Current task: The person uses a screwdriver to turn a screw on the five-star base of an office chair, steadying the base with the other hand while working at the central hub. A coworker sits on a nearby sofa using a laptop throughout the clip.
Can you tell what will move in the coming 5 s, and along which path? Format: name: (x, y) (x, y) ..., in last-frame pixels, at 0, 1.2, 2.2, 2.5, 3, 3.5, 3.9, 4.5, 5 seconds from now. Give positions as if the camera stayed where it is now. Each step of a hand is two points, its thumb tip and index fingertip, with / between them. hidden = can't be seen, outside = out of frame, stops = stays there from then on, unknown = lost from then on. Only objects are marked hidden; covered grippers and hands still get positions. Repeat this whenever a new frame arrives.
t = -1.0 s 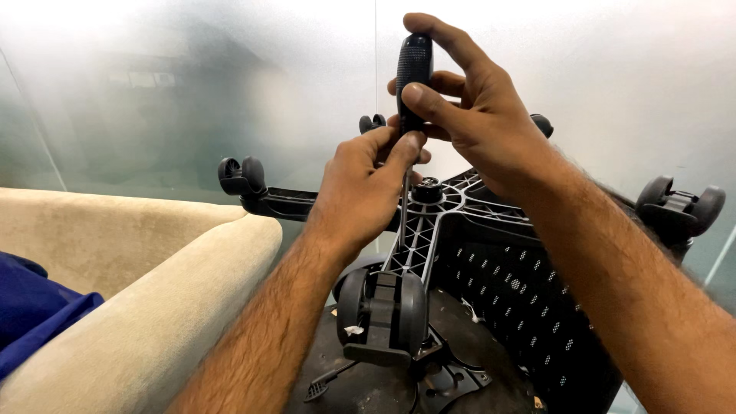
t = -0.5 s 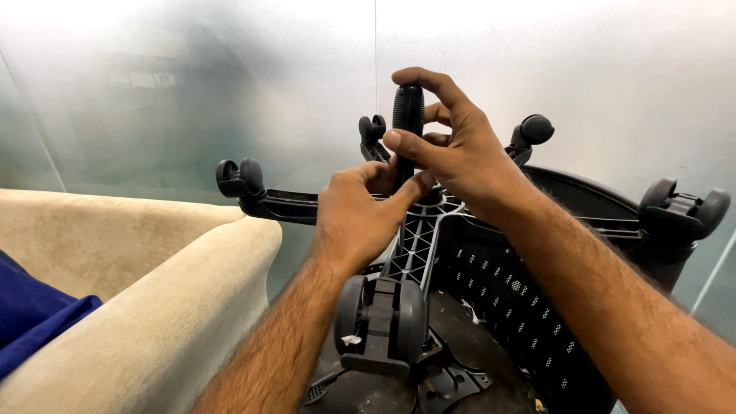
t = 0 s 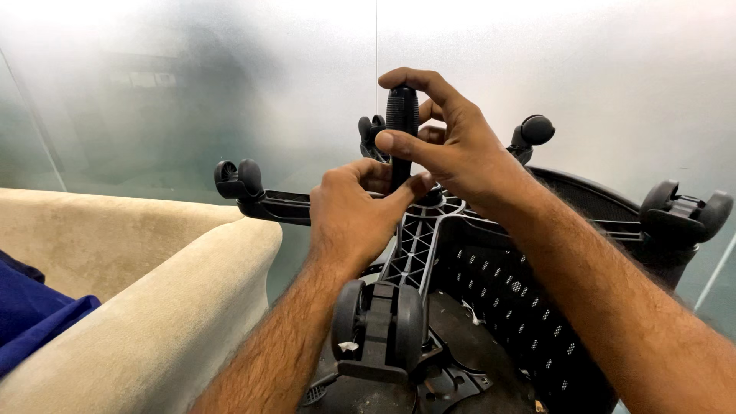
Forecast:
left hand: (423, 184)/(395, 191) (417, 177)/(400, 186) (416, 183)/(403, 186) (426, 187)/(400, 181) (427, 185)/(402, 180) (425, 188)/(398, 185) (422, 180)/(404, 178) stops
right hand: (388, 141)/(389, 89) (391, 132)/(389, 85) (393, 124)/(385, 85) (397, 129)/(393, 85) (393, 127)/(391, 85) (393, 127)/(390, 85) (398, 123)/(385, 82) (397, 127)/(390, 89) (393, 129)/(388, 87)

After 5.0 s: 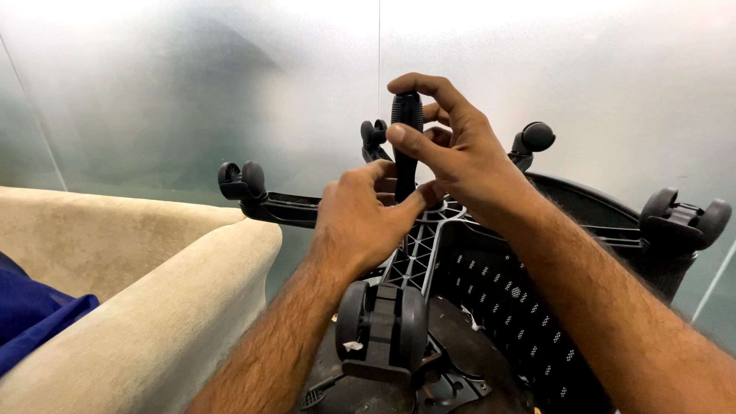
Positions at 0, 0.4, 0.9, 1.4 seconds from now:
left hand: (434, 189)/(403, 181) (414, 185)/(408, 198) (415, 187)/(408, 197) (414, 189)/(405, 206)
right hand: (397, 133)/(393, 92) (400, 128)/(389, 87) (405, 119)/(393, 85) (416, 122)/(396, 86)

